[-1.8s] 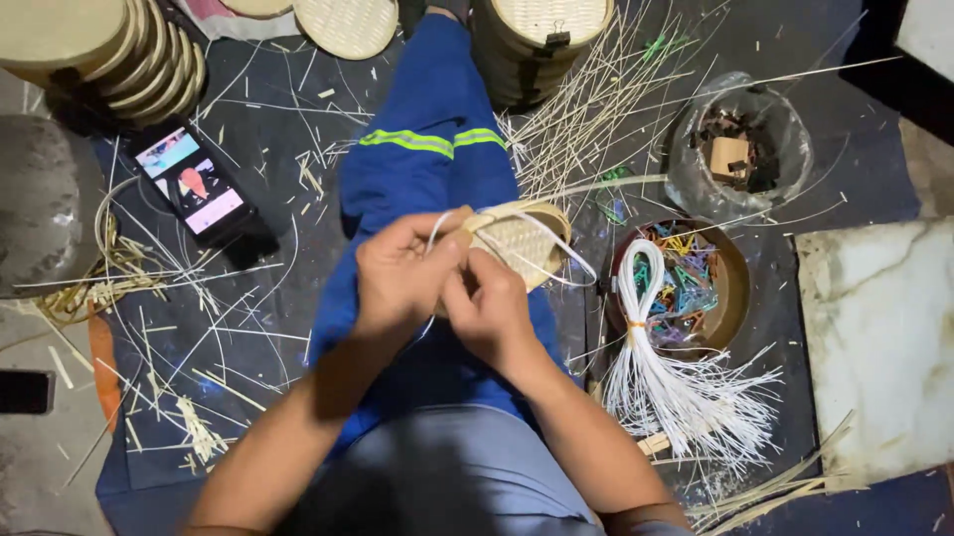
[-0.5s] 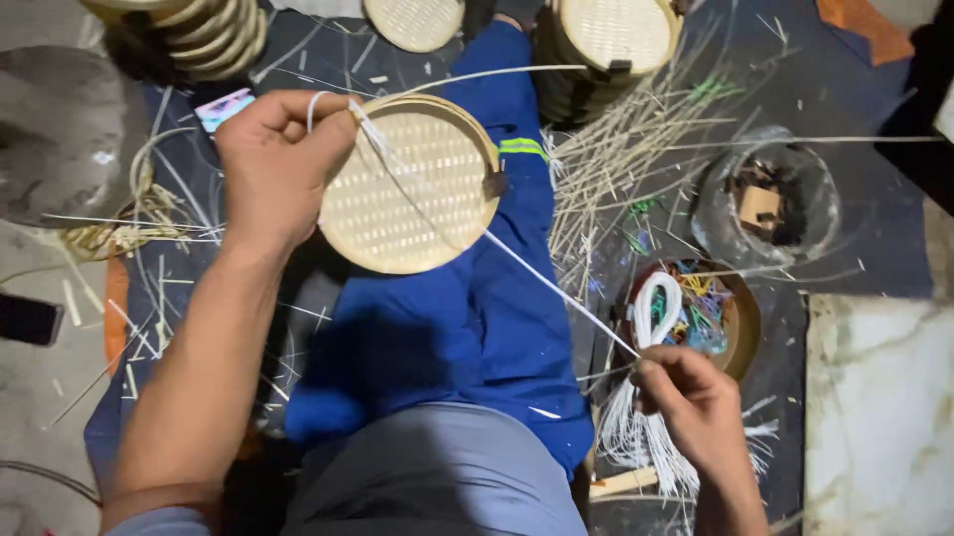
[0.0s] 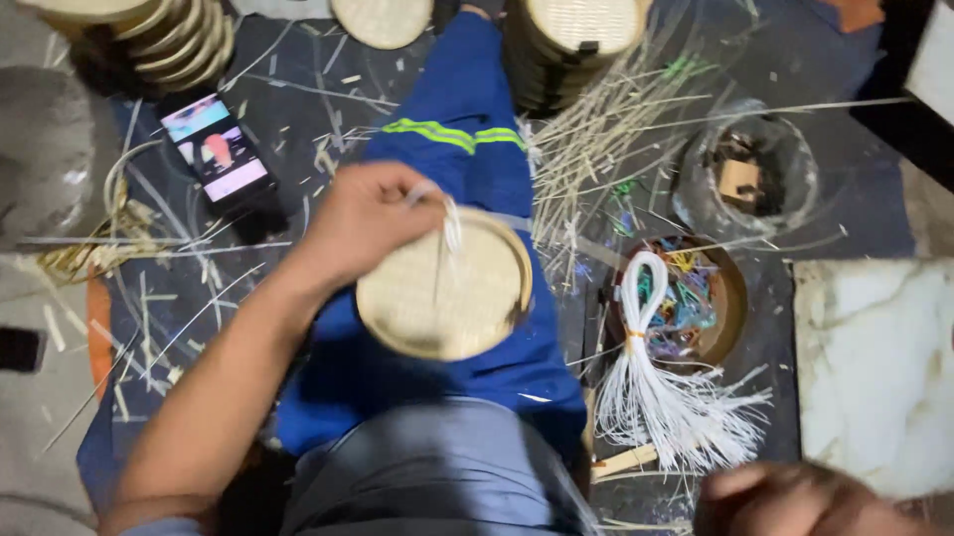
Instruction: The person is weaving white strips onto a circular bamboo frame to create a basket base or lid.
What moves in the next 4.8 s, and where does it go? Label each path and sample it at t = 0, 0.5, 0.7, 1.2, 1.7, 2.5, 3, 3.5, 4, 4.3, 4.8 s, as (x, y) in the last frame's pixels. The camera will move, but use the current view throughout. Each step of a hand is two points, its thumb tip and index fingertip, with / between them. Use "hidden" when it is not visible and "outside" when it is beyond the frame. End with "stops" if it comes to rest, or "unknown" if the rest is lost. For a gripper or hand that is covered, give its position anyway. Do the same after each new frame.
round woven bamboo lid: (444, 283) (497, 343) (495, 345) (494, 349) (481, 328) (494, 336) stops
white binding strip: (537, 235) (549, 255) (560, 241) (536, 335) (511, 275) (552, 286) (538, 284) (534, 228) (527, 230) (489, 304) (570, 219)
black binder clip: (517, 314) (546, 386) (542, 387) (542, 390) (545, 369) (546, 386) (548, 378) (553, 376) (551, 378) stops
left hand: (440, 213)/(439, 203) (525, 304)/(505, 265) (519, 307)/(509, 214) (523, 305)/(510, 202) (498, 270)/(501, 262) (514, 282)/(511, 278) (504, 276)/(504, 273) (504, 282)/(514, 274) (499, 281)/(511, 274) (495, 270)/(499, 267) (506, 277)/(513, 263)
right hand: (773, 414)/(802, 446) (569, 200)/(569, 190) (540, 215)/(542, 205) (517, 293)/(500, 275) (558, 311)/(548, 282) (543, 289)/(536, 279) (549, 311)/(536, 278) (522, 250)/(532, 255) (503, 312)/(504, 290) (484, 387)/(482, 383) (538, 297)/(531, 266)

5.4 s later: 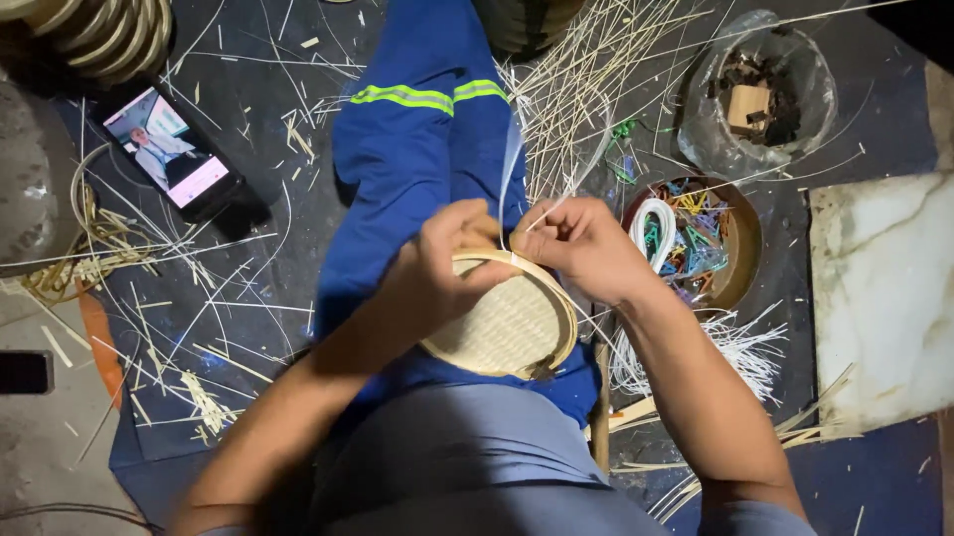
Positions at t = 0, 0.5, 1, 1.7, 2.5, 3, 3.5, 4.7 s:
round woven bamboo lid: (495, 314) (500, 317) (497, 316) (466, 290) (473, 290) (463, 289) (453, 289) (445, 277)
white binding strip: (514, 149) (556, 237) (510, 208) (451, 170) (451, 143) (465, 155) (471, 162) (520, 165)
black binder clip: (541, 369) (543, 368) (545, 364) (535, 269) (550, 272) hidden hidden (497, 228)
left hand: (514, 271)/(480, 216) (498, 274)/(508, 259) (487, 283)/(502, 263) (418, 241)/(431, 224) (437, 227)/(441, 220) (439, 219)/(438, 219) (441, 216)/(442, 220) (421, 205)/(419, 207)
right hand: (519, 241)/(518, 245) (665, 221)/(657, 227) (533, 251)/(522, 230) (596, 200)/(572, 192) (515, 214)/(524, 205) (496, 218)/(500, 210) (482, 217)/(482, 212) (622, 149)/(626, 139)

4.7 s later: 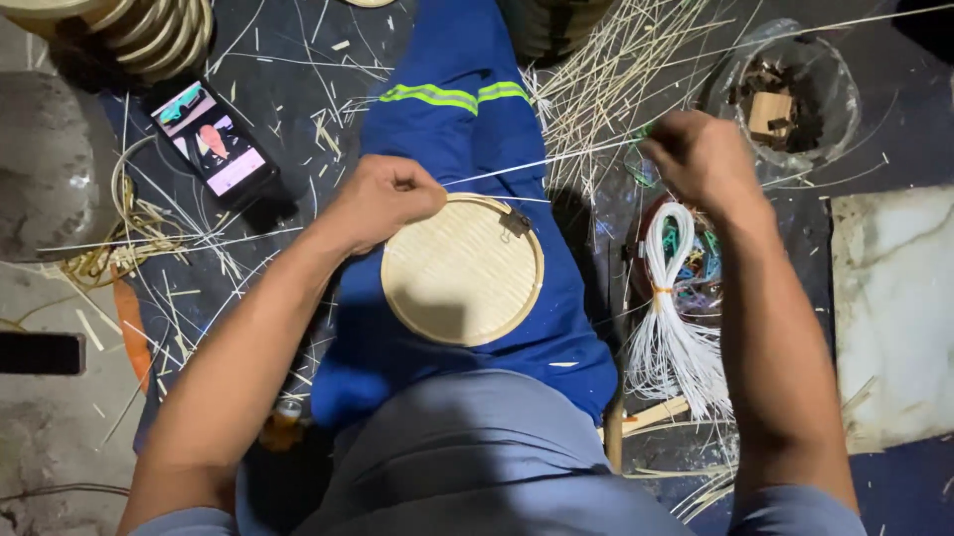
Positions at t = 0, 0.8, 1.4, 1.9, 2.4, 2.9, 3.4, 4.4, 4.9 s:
round woven bamboo lid: (462, 270) (498, 277) (500, 282) (501, 284) (500, 288) (501, 286) (480, 278) (495, 280) (483, 264)
white binding strip: (540, 162) (517, 123) (489, 16) (508, 13) (492, 5) (477, 59) (472, 52) (407, 41) (547, 310)
black binder clip: (514, 223) (558, 241) (560, 251) (559, 255) (557, 263) (560, 260) (557, 252) (549, 234) (536, 216)
left hand: (440, 199)/(439, 201) (479, 209)/(466, 162) (484, 214)/(486, 213) (486, 217)/(489, 218) (482, 222)/(485, 222) (484, 223)/(484, 224) (461, 215)/(468, 201) (466, 220)/(475, 208) (457, 205)/(461, 190)
right hand: (644, 148)/(649, 139) (649, 139)/(646, 159) (509, 127)/(515, 145) (513, 127)/(515, 146) (494, 146)/(499, 159) (486, 181)/(507, 202) (474, 210)/(492, 194) (499, 289)/(500, 263) (629, 365)/(630, 351)

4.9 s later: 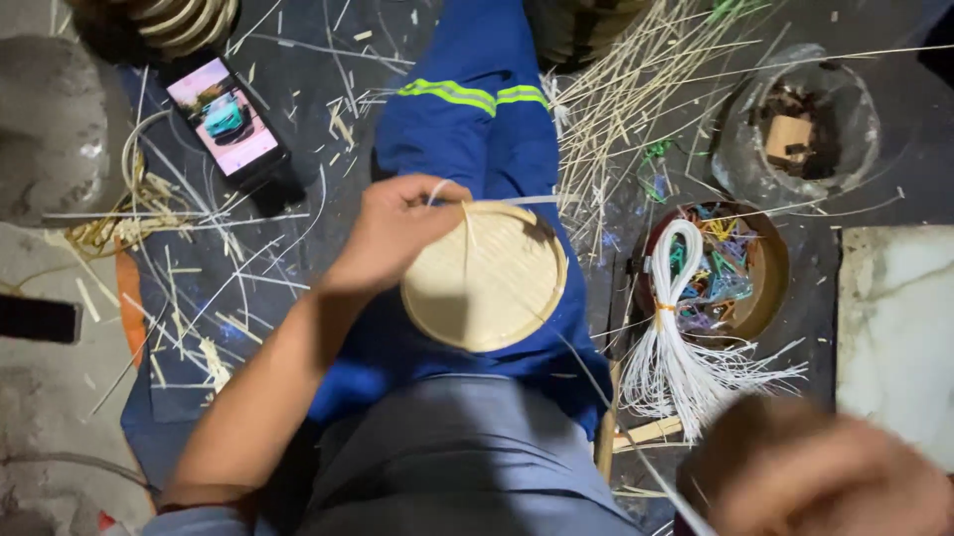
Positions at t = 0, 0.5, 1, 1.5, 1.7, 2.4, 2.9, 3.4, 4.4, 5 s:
round woven bamboo lid: (483, 275) (502, 306) (500, 309) (502, 310) (502, 311) (501, 303) (499, 274) (508, 294) (495, 309) (484, 301)
white binding strip: (549, 328) (569, 242) (596, 273) (575, 296) (594, 305) (514, 306) (484, 225) (497, 236) (449, 219) (505, 233)
black binder clip: (538, 229) hidden hidden hidden hidden hidden (562, 230) (574, 257) (581, 310) hidden
left hand: (459, 215)/(463, 200) (502, 273)/(507, 245) (504, 277)/(516, 249) (506, 278)/(517, 251) (508, 278)/(518, 251) (497, 262)/(504, 250) (473, 228)/(480, 206) (482, 239)/(491, 227) (514, 270)/(485, 150) (499, 241)/(500, 235)
right hand: (633, 391)/(634, 375) (548, 205)/(553, 192) (555, 204)/(559, 189) (551, 215)/(556, 195) (560, 209)/(564, 193) (528, 244)/(528, 231) (484, 254)/(500, 245) (502, 285)/(498, 282) (518, 205)/(511, 194) (514, 269)/(523, 247)

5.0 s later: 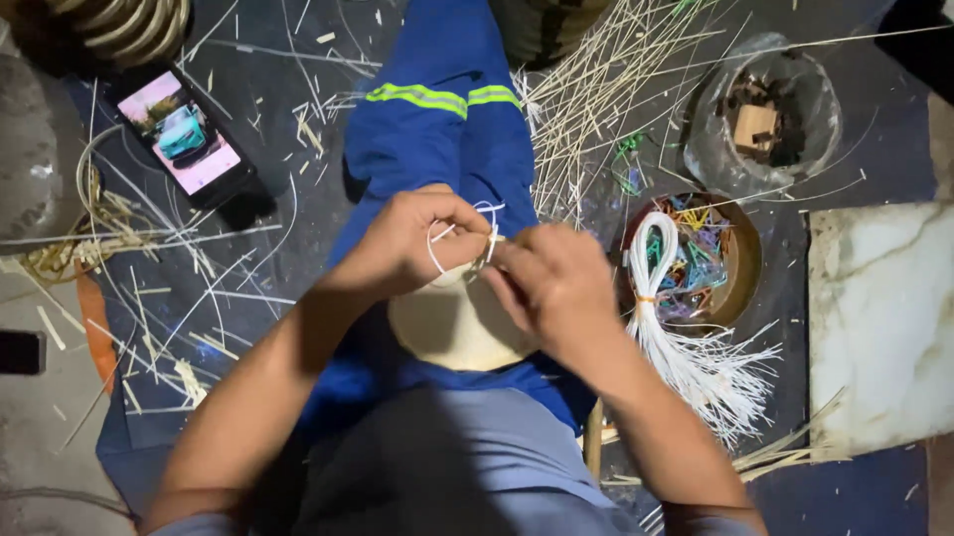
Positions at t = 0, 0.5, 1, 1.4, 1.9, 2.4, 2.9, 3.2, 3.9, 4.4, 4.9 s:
round woven bamboo lid: (467, 304) (464, 302) (470, 302) (470, 303) (471, 304) (467, 304) (478, 301) (483, 299) (473, 300) (473, 308) (494, 316)
white binding strip: (486, 235) (496, 251) (496, 238) (513, 251) (507, 260) (503, 254) (503, 199) (505, 192) (472, 264) (525, 263) (498, 162)
left hand: (479, 243)/(481, 237) (482, 245)/(479, 238) (480, 242)/(481, 236) (483, 245)/(489, 240) (481, 244)/(479, 233) (479, 236)/(478, 228) (479, 246)/(482, 236) (471, 249)/(491, 231) (477, 242)/(484, 234) (475, 250)/(484, 237) (504, 275)/(470, 216)
right hand: (496, 272)/(504, 250) (501, 274)/(508, 267) (512, 277)/(520, 281) (535, 268)/(529, 260) (504, 250)/(512, 250) (509, 257)/(508, 241) (498, 231)/(505, 223) (493, 221)/(508, 225) (470, 353)/(469, 349) (507, 269)/(496, 244) (501, 248)/(507, 257)

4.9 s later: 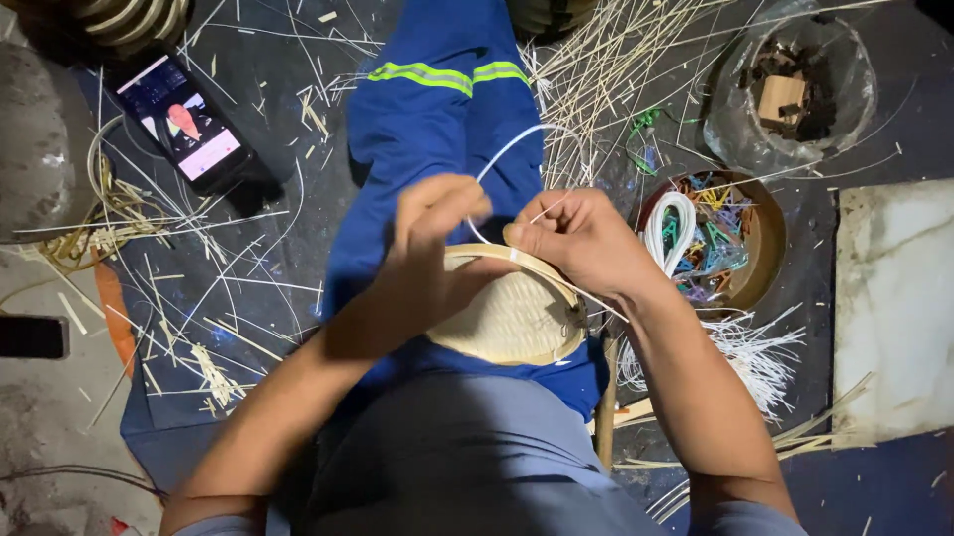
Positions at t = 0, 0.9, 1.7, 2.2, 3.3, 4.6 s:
round woven bamboo lid: (504, 305) (497, 303) (493, 278) (480, 286) (485, 278) (489, 288)
white binding strip: (507, 146) (533, 208) (499, 164) (501, 185) (499, 161) (492, 181)
black binder clip: (577, 317) (564, 301) (511, 214) hidden hidden hidden
left hand: (513, 262)/(478, 203) (484, 260)/(497, 245) (445, 233)/(463, 215) (469, 226)/(471, 227) (486, 208)/(482, 212) (489, 221)/(487, 229)
right hand: (510, 234)/(517, 243) (639, 169)/(650, 132) (542, 231)/(537, 199) (489, 256)/(497, 228) (543, 231)/(535, 206) (532, 185)/(516, 169)

